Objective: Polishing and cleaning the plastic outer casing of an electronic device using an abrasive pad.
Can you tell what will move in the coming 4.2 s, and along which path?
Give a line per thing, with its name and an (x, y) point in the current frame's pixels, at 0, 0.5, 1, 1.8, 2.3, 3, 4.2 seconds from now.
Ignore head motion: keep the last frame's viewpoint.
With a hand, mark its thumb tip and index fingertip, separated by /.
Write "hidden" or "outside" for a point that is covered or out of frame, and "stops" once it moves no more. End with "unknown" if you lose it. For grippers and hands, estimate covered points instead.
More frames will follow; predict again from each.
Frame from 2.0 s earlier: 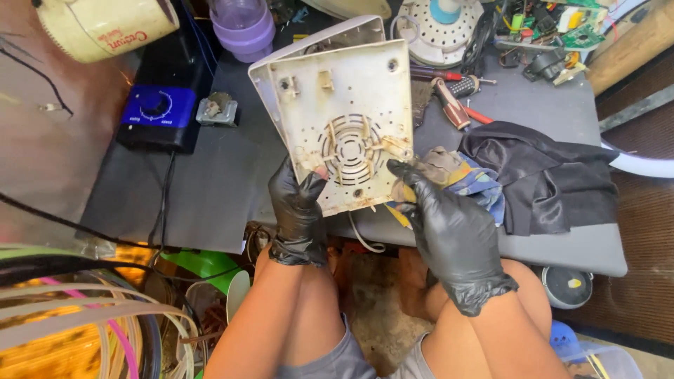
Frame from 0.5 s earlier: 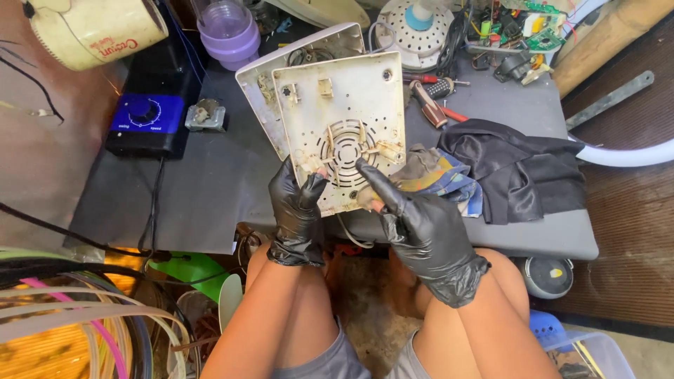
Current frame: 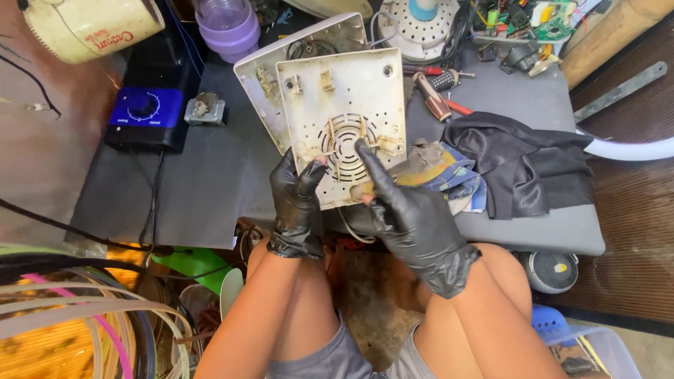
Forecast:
white plastic casing cover with round vent: (343, 126) (359, 133) (326, 130) (365, 142) (391, 115) (350, 114) (339, 138)
blue and grey cleaning rag with yellow trim: (442, 175) (439, 182) (456, 178) stops
left hand: (319, 159)/(312, 138) (345, 180)/(336, 151) (315, 179)/(288, 143) (317, 172)/(308, 142) (287, 145)/(326, 132) (308, 156)/(304, 139) (290, 160)/(287, 146)
right hand: (374, 205)/(365, 159) (354, 223)/(345, 180) (382, 195)/(398, 143) (405, 165)/(415, 147) (427, 157)/(428, 159) (393, 180)/(404, 158) (386, 197)/(394, 157)

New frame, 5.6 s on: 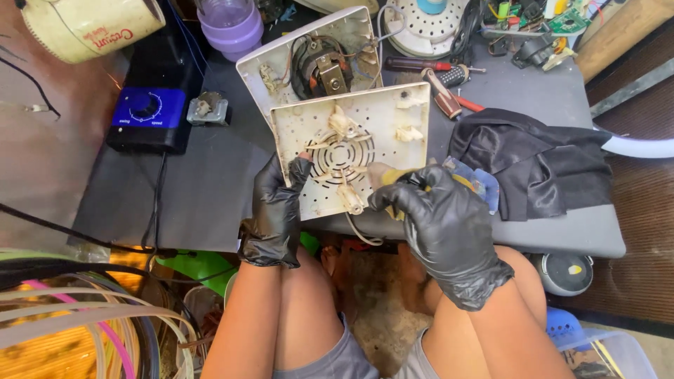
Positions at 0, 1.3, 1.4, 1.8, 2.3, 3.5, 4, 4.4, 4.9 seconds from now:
white plastic casing cover with round vent: (352, 151) (367, 155) (367, 154) (369, 155) (379, 159) (373, 157) (374, 153) stops
blue and grey cleaning rag with yellow trim: (469, 183) (473, 199) (471, 197) (473, 198) (417, 193) (466, 198) stops
left hand: (314, 161)/(306, 140) (326, 169)/(320, 148) (323, 170)/(318, 151) (344, 169)/(339, 157) (339, 166)/(331, 152) (334, 171)/(335, 148) stops
right hand: (404, 193)/(389, 185) (381, 212)/(374, 193) (369, 220)/(381, 194) (373, 213)/(385, 187) (427, 178)/(429, 191) (375, 203)/(367, 183) (364, 204)/(368, 173) (357, 206)/(368, 173) (358, 221)/(367, 171)

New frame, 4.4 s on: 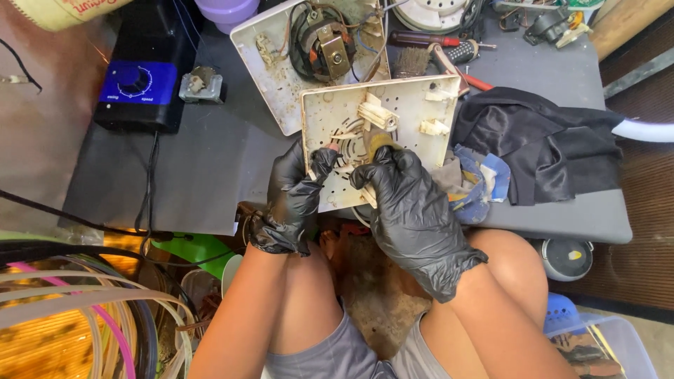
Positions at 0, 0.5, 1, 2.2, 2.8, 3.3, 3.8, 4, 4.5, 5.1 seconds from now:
white plastic casing cover with round vent: (377, 132) (380, 132) (381, 133) (389, 139) (390, 145) (388, 142) (390, 140) (390, 139) (382, 140) (357, 129)
blue and grey cleaning rag with yellow trim: (474, 181) (473, 184) (475, 189) (486, 185) (482, 201) (485, 196) (488, 196) (489, 199) (495, 205) (491, 205)
left hand: (335, 155)/(334, 127) (335, 149)/(332, 122) (335, 153)/(335, 133) (344, 155)/(344, 134) (346, 158)/(346, 136) (345, 155)/(347, 134) (338, 155)/(340, 134) (339, 151)/(339, 130) (335, 152)/(333, 127) (313, 141)/(308, 117)
right hand: (356, 188)/(368, 153) (357, 204)/(368, 152) (366, 207)/(359, 148) (356, 198)/(374, 183) (354, 189)/(373, 188) (350, 209)/(381, 188) (367, 194)/(384, 181) (358, 183)/(378, 175) (373, 178)/(388, 152) (386, 171)/(378, 107)

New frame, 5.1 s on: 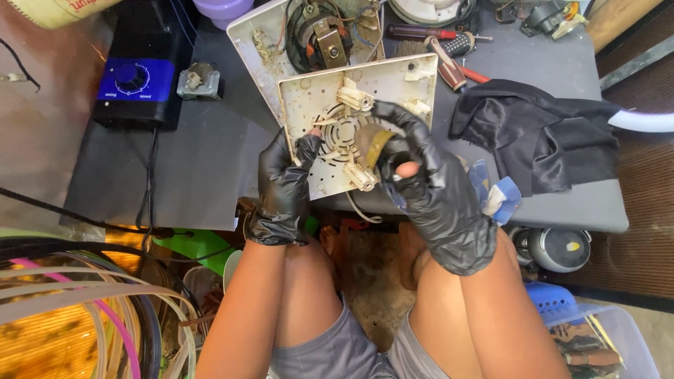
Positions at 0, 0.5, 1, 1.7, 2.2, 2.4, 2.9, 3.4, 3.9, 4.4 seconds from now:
white plastic casing cover with round vent: (356, 124) (342, 97) (358, 96) (368, 128) (375, 130) (378, 125) (385, 130) (389, 135) (372, 125) (342, 104)
blue and grey cleaning rag with yellow trim: (489, 196) (494, 178) (502, 182) (479, 174) (497, 181) (418, 168) (495, 183) (495, 182) (421, 178) (412, 167)
left hand: (313, 137)/(307, 113) (300, 128)/(291, 110) (307, 125)/(296, 106) (335, 138)/(321, 122) (308, 136)/(302, 118) (315, 132)/(309, 113) (324, 135)/(316, 114) (328, 137)/(321, 115) (326, 138)/(320, 116) (295, 126)/(294, 113)
right hand: (385, 164)/(377, 102) (373, 170)/(394, 98) (413, 181)/(405, 110) (391, 189)/(379, 133) (413, 186)/(401, 115) (433, 166)/(432, 90) (413, 179)/(401, 127) (420, 181)/(412, 99) (443, 159)/(438, 75) (429, 131)/(447, 78)

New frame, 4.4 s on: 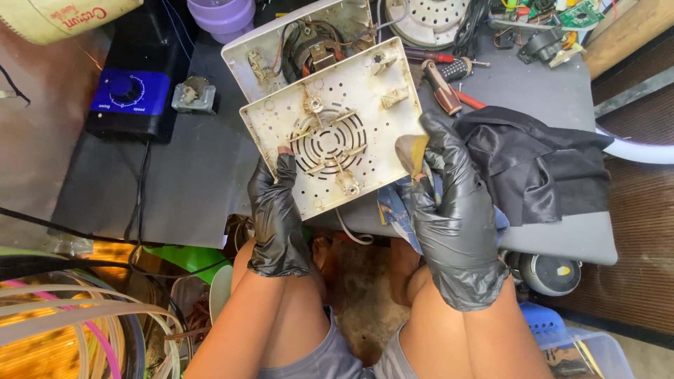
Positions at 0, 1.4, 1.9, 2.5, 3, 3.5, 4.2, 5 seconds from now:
white plastic casing cover with round vent: (335, 128) (345, 134) (339, 139) (324, 126) (322, 132) (335, 144) (380, 168) (379, 163)
blue and grey cleaning rag with yellow trim: (400, 202) (387, 203) (460, 220) (470, 226) (494, 234) (499, 232) (481, 233) (485, 235)
left hand: (287, 150)/(287, 135) (288, 156)/(284, 140) (265, 160)/(272, 144) (272, 153)/(266, 139) (275, 154)/(268, 137) (283, 156)/(280, 140) (341, 178)/(327, 150) (335, 163)/(335, 162)
right hand: (418, 168)/(437, 117) (396, 202)/(390, 167) (364, 225)/(357, 158) (371, 220)/(367, 146) (373, 202)/(414, 124) (401, 185)/(421, 125) (378, 212)/(360, 206) (397, 209)/(374, 185)

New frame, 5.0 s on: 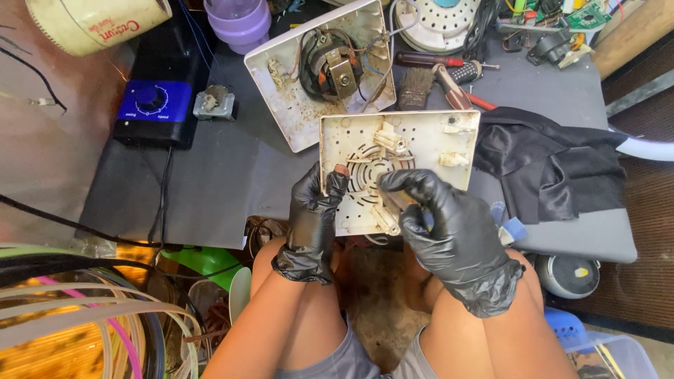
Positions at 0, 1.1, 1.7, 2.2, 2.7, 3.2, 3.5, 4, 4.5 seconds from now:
white plastic casing cover with round vent: (395, 162) (359, 137) (341, 129) (352, 130) (375, 149) (398, 170) (400, 174) (396, 177) (394, 171)
blue and grey cleaning rag with yellow trim: (505, 225) (500, 226) (466, 220) (456, 240) (447, 254) (512, 257) (427, 268) (415, 272) (432, 254)
left hand: (352, 163)/(351, 162) (301, 161)/(298, 147) (294, 158)/(286, 142) (308, 155)/(310, 140) (317, 159)/(323, 151) (351, 173)/(351, 156) (349, 176)/(347, 159) (345, 176)/(346, 160) (344, 175)/(340, 152)
right hand: (417, 203)/(394, 180) (394, 219)/(409, 138) (393, 240)/(371, 189) (364, 210)/(349, 162) (465, 197)/(493, 134) (411, 214)/(409, 165) (415, 215)/(416, 153) (403, 221)/(405, 159) (446, 197)/(460, 127)

